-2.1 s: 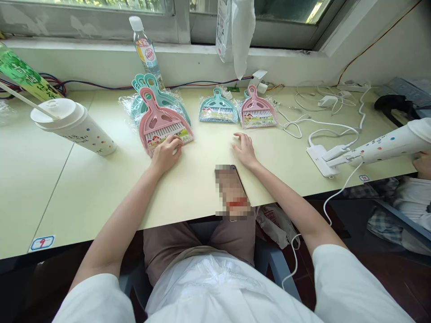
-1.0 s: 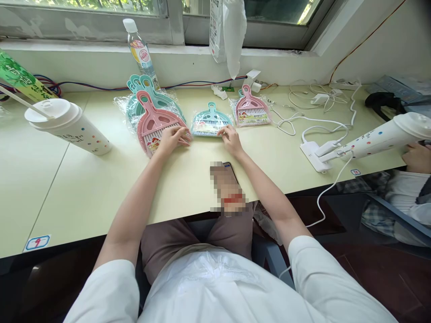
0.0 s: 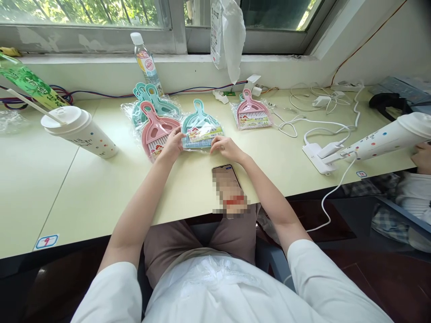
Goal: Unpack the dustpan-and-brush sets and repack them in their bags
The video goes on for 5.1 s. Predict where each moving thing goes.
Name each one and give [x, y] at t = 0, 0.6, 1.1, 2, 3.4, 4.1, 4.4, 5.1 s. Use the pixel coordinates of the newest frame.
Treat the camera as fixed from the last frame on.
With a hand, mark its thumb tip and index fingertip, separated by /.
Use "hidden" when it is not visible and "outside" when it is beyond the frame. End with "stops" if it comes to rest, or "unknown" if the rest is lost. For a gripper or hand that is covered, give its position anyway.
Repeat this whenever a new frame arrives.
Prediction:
teal dustpan: [201, 128] [188, 117] [205, 127] [209, 142] [220, 121] [208, 137] [210, 141] [205, 139]
teal hand brush: [201, 126] [186, 114] [203, 125] [207, 141] [218, 119] [209, 137] [210, 141] [236, 128]
colorful paper label card: [202, 137] [197, 128] [215, 135] [219, 143] [227, 128] [243, 138] [264, 142] [264, 142]
clear plastic bag: [201, 131] [190, 120] [203, 128] [179, 135] hidden [152, 116] stops
left hand: [187, 136]/[188, 125] [184, 140]/[178, 118] [195, 146]/[196, 130] [183, 124]/[184, 119] unknown
right hand: [216, 148]/[209, 153] [216, 133]/[212, 131] [221, 129]/[223, 132] [221, 137]/[221, 129] [233, 123]/[234, 120] [248, 130]/[244, 124] [219, 133]/[220, 127] [235, 121]/[232, 126]

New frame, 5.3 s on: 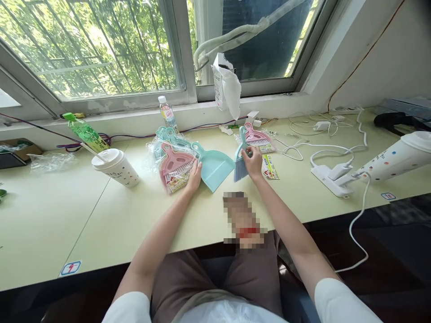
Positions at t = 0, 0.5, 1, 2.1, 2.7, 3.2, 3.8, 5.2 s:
teal dustpan: [215, 168] [215, 169] [220, 173] [215, 163] [214, 160] [215, 155] [218, 154] [233, 146]
teal hand brush: [241, 156] [215, 169] [220, 172] [215, 163] [213, 158] [213, 153] [216, 152] [231, 143]
colorful paper label card: [269, 167] [269, 167] [269, 167] [264, 163] [224, 164] [221, 158] [223, 157] [238, 148]
clear plastic bag: [168, 148] [168, 148] [168, 148] [168, 148] [168, 148] [168, 148] [168, 148] [178, 148]
left hand: [202, 162]/[201, 157] [210, 166]/[207, 158] [213, 166]/[214, 161] [209, 165]/[206, 159] [214, 169]/[209, 159] [214, 168]/[205, 153] [217, 167]/[206, 153] [194, 162]/[192, 159]
right hand: [242, 149]/[244, 152] [218, 159]/[217, 156] [223, 159]/[225, 159] [260, 168]/[263, 161] [219, 161]/[228, 154] [225, 159]/[227, 154] [226, 163]/[225, 156] [237, 153]/[241, 147]

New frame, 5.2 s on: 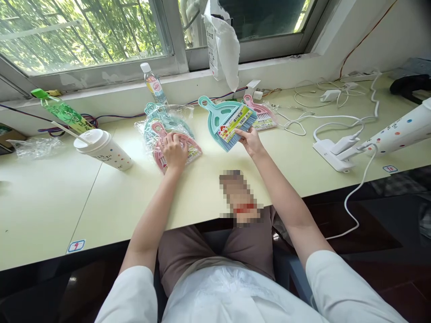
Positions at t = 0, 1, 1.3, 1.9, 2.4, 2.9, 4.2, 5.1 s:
teal dustpan: [229, 121] [216, 137] [215, 139] [213, 141] [210, 133] [209, 136] [211, 131] [215, 135]
teal hand brush: [226, 118] [214, 137] [213, 138] [210, 140] [207, 131] [206, 134] [208, 129] [213, 132]
colorful paper label card: [234, 123] [223, 136] [222, 138] [219, 139] [218, 135] [217, 135] [218, 134] [220, 139]
clear plastic bag: [167, 126] [166, 126] [168, 127] [171, 123] [177, 107] [188, 114] [208, 117] [215, 127]
left hand: [187, 142]/[185, 138] [181, 141]/[184, 136] [183, 141]/[182, 134] [181, 137]/[182, 133] [170, 132]/[154, 127] [175, 130]/[170, 121] [206, 140]/[205, 133] [212, 146]/[202, 131]
right hand: [233, 129]/[237, 122] [225, 142]/[227, 134] [224, 144]/[226, 136] [221, 145]/[222, 136] [219, 140]/[223, 134] [217, 141]/[221, 135] [218, 138]/[223, 134] [228, 132]/[231, 128]

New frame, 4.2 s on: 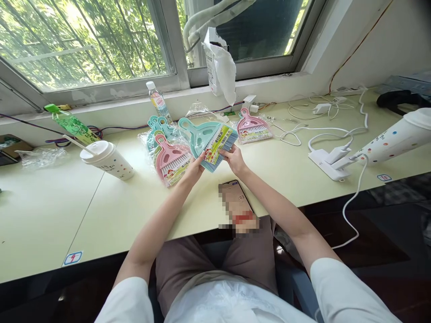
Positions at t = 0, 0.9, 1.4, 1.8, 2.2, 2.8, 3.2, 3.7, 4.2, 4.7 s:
clear plastic bag: [207, 130] [214, 139] [216, 139] [209, 135] [213, 136] [214, 134] [215, 135] [213, 136] [213, 137] [211, 139]
left hand: [206, 150]/[205, 144] [211, 157]/[202, 142] [212, 157]/[207, 144] [205, 154]/[197, 141] [210, 155]/[203, 145] [202, 151]/[195, 143] [201, 155]/[202, 151] [203, 155]/[204, 150] [203, 150]/[201, 151] [199, 154]/[201, 156]
right hand: [217, 149]/[222, 144] [226, 143]/[230, 139] [228, 142]/[230, 142] [220, 146]/[221, 142] [221, 148]/[224, 145] [219, 148]/[224, 147] [219, 149]/[225, 148] [219, 148]/[224, 147] stops

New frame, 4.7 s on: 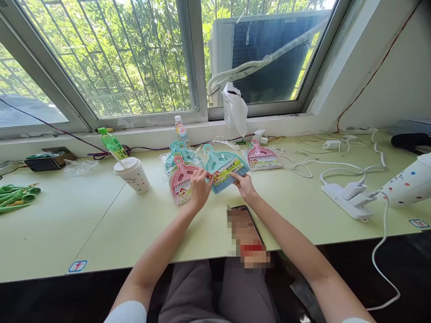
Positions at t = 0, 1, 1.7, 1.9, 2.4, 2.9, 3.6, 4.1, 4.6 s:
clear plastic bag: [224, 163] [227, 161] [225, 163] [226, 163] [222, 165] [226, 162] [221, 164] [219, 169] [219, 172]
left hand: [212, 175]/[213, 178] [216, 175]/[215, 175] [217, 175]/[215, 171] [218, 175]/[218, 173] [212, 172]/[209, 167] [219, 176]/[217, 170] [215, 174]/[209, 166] [208, 173]/[208, 170] [209, 175]/[212, 172]
right hand: [229, 173]/[233, 172] [232, 172]/[237, 170] [231, 173]/[235, 172] [231, 172]/[235, 171] [227, 174]/[231, 173] [231, 172]/[236, 171] [234, 167]/[234, 170] [232, 170]/[235, 160] [231, 174]/[234, 164]

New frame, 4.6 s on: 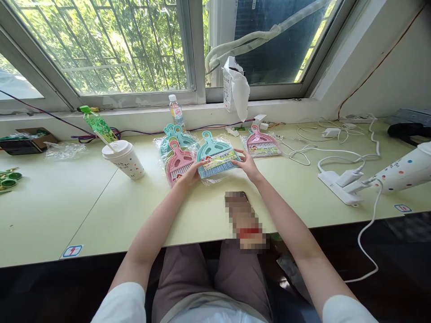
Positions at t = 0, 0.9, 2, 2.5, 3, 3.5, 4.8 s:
teal dustpan: [216, 156] [214, 154] [211, 157] [217, 156] [219, 156] [222, 151] [222, 150]
left hand: [207, 161]/[210, 158] [199, 156]/[205, 156] [197, 155]/[203, 155] [206, 167]/[211, 162] [212, 169]/[214, 159] [214, 162]/[215, 162] [204, 160]/[207, 157]
right hand: [230, 160]/[233, 150] [237, 156]/[236, 141] [230, 159]/[227, 161] [234, 154]/[231, 157] [232, 159]/[233, 150] [236, 159]/[241, 155] [234, 157]/[238, 155]

